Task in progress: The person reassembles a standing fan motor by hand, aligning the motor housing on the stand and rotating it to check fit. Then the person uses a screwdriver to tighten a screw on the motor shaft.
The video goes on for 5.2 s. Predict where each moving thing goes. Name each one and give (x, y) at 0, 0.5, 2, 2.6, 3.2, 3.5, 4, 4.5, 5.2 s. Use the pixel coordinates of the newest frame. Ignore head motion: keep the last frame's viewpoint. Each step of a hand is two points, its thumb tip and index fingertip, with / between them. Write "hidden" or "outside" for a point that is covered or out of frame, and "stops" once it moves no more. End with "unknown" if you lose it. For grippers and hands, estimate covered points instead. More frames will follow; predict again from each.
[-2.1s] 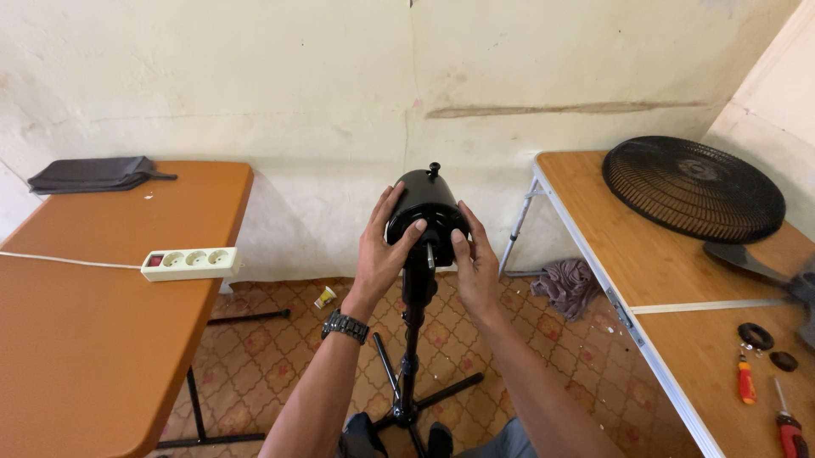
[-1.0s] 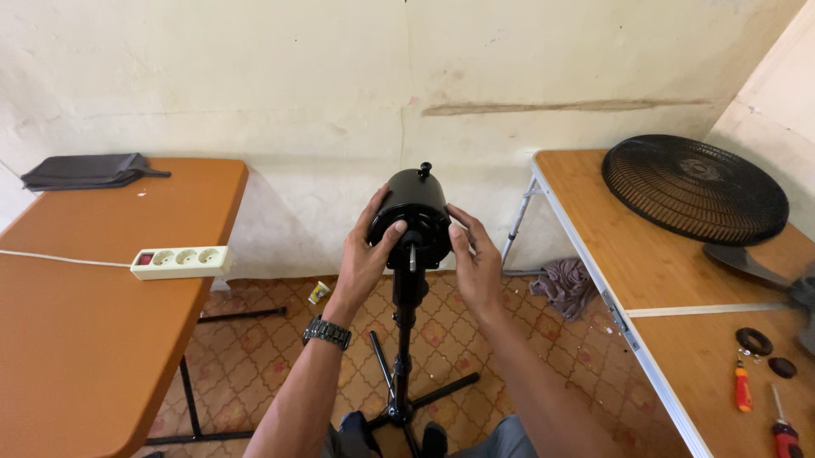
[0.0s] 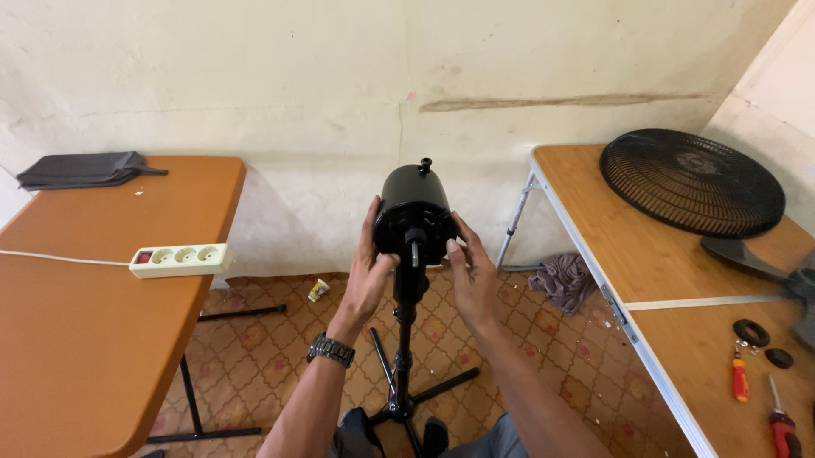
left hand: (392, 262)/(374, 196) (419, 259)/(374, 198) (424, 266)/(376, 197) (425, 264)/(378, 198) (422, 261)/(375, 195) (422, 261)/(376, 198) (413, 267)/(373, 198) (393, 245)/(380, 200) (380, 224)/(382, 201)
right hand: (450, 242)/(456, 212) (441, 252)/(456, 216) (435, 267)/(457, 219) (437, 264)/(458, 218) (436, 264)/(454, 219) (435, 264)/(456, 218) (436, 263)/(459, 221) (447, 222)/(452, 197) (433, 214)/(437, 195)

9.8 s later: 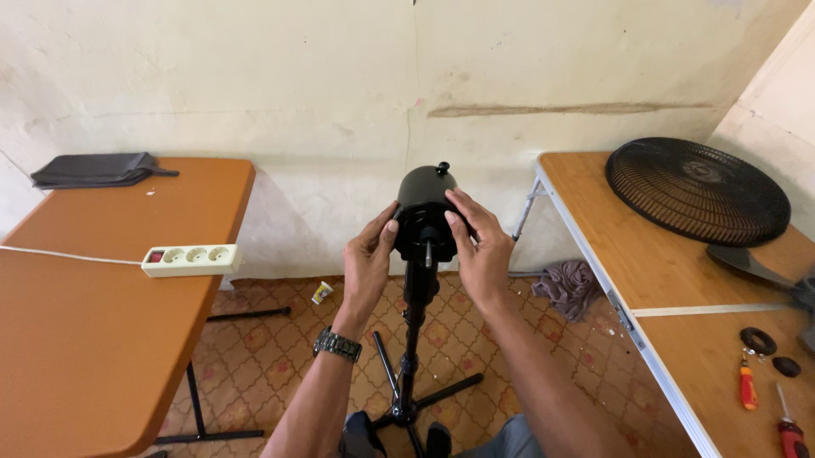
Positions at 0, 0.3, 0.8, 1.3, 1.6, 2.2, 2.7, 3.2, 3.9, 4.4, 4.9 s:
black fan motor housing on stand: (428, 214) (428, 212) (427, 213) (428, 211) (426, 213) (427, 212) (426, 213) (422, 216) (411, 219) stops
left hand: (394, 221)/(395, 203) (392, 228)/(390, 205) (409, 263)/(402, 226) (409, 261)/(409, 238) (410, 260)/(413, 241) (419, 276)/(396, 235) (435, 257)/(422, 251) (427, 264)/(421, 264) (416, 268)/(412, 267) stops
right hand: (450, 214)/(450, 193) (450, 215)/(452, 192) (450, 211)/(451, 193) (449, 209)/(449, 195) (450, 208)/(448, 195) (459, 210)/(457, 186) (485, 226)/(462, 200) (490, 231)/(466, 213) (473, 232)/(455, 216) (467, 234)/(452, 218) (462, 234)/(452, 218)

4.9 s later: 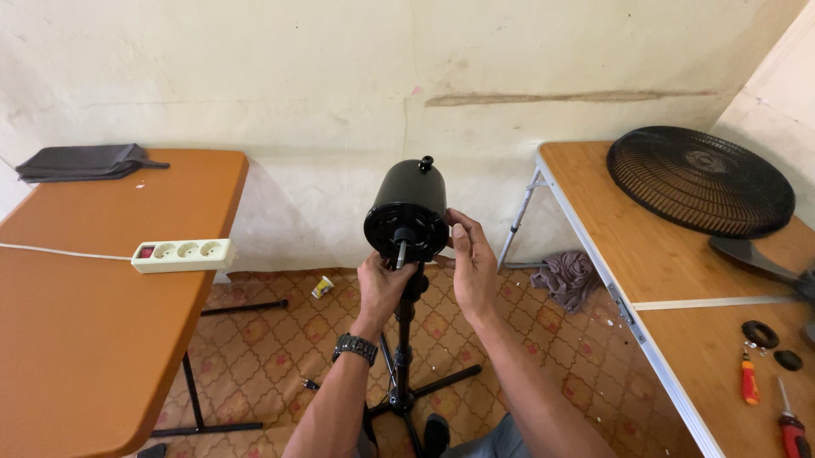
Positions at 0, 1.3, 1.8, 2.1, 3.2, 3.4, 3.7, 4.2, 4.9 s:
black fan motor housing on stand: (409, 210) (414, 208) (418, 210) (419, 210) (424, 202) stops
left hand: (413, 261)/(406, 257) (419, 259)/(406, 253) (423, 259)/(411, 250) (423, 260)/(412, 251) (381, 219)/(385, 206) (388, 223)/(389, 205) stops
right hand: (459, 228)/(449, 211) (415, 255)/(407, 234) (421, 250)/(415, 225) (420, 251)/(416, 224) (456, 236)/(461, 194) (457, 231)/(462, 196) stops

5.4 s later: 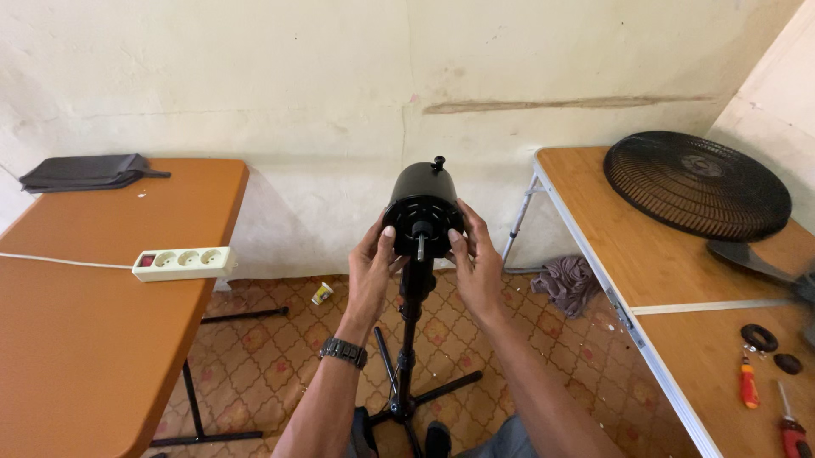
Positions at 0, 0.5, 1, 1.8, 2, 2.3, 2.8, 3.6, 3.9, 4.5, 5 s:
left hand: (389, 230)/(388, 214) (390, 225)/(388, 210) (388, 222)/(388, 213) (382, 233)/(406, 229) (383, 231)/(400, 230) (390, 234)/(395, 226) (383, 233)/(400, 233) (393, 248)/(394, 230) (420, 276)/(407, 247) (425, 272)/(413, 243) (404, 258)/(406, 244)
right hand: (454, 230)/(460, 201) (453, 226)/(463, 196) (449, 224)/(458, 197) (446, 237)/(459, 202) (441, 235)/(455, 207) (445, 233)/(453, 212) (438, 243)/(457, 203) (466, 188)/(424, 198) (468, 189)/(429, 197) (466, 188)/(442, 181) (439, 255)/(452, 227)

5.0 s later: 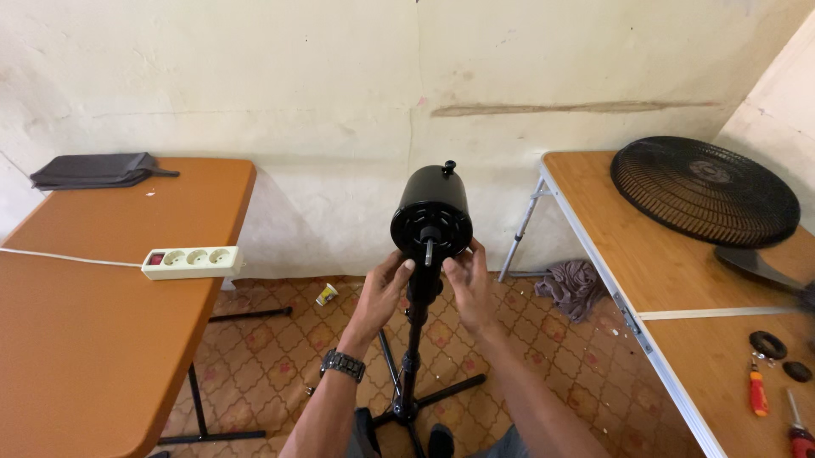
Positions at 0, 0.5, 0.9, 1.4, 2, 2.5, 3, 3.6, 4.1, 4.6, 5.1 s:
left hand: (411, 261)/(414, 247) (408, 255)/(415, 244) (382, 244)/(384, 225) (377, 226)/(390, 218) (380, 216)/(396, 216) (364, 229)/(398, 224) (369, 237)/(390, 231) (377, 265)/(385, 242) (379, 270)/(380, 243) stops
right hand: (447, 258)/(460, 231) (451, 251)/(459, 228) (468, 252)/(478, 223) (493, 235)/(470, 225) (484, 226)/(463, 212) (493, 230)/(465, 224) (490, 240)/(464, 229) (491, 262)/(478, 238) (487, 270)/(482, 242) (485, 278)/(480, 246) (484, 279)/(480, 246)

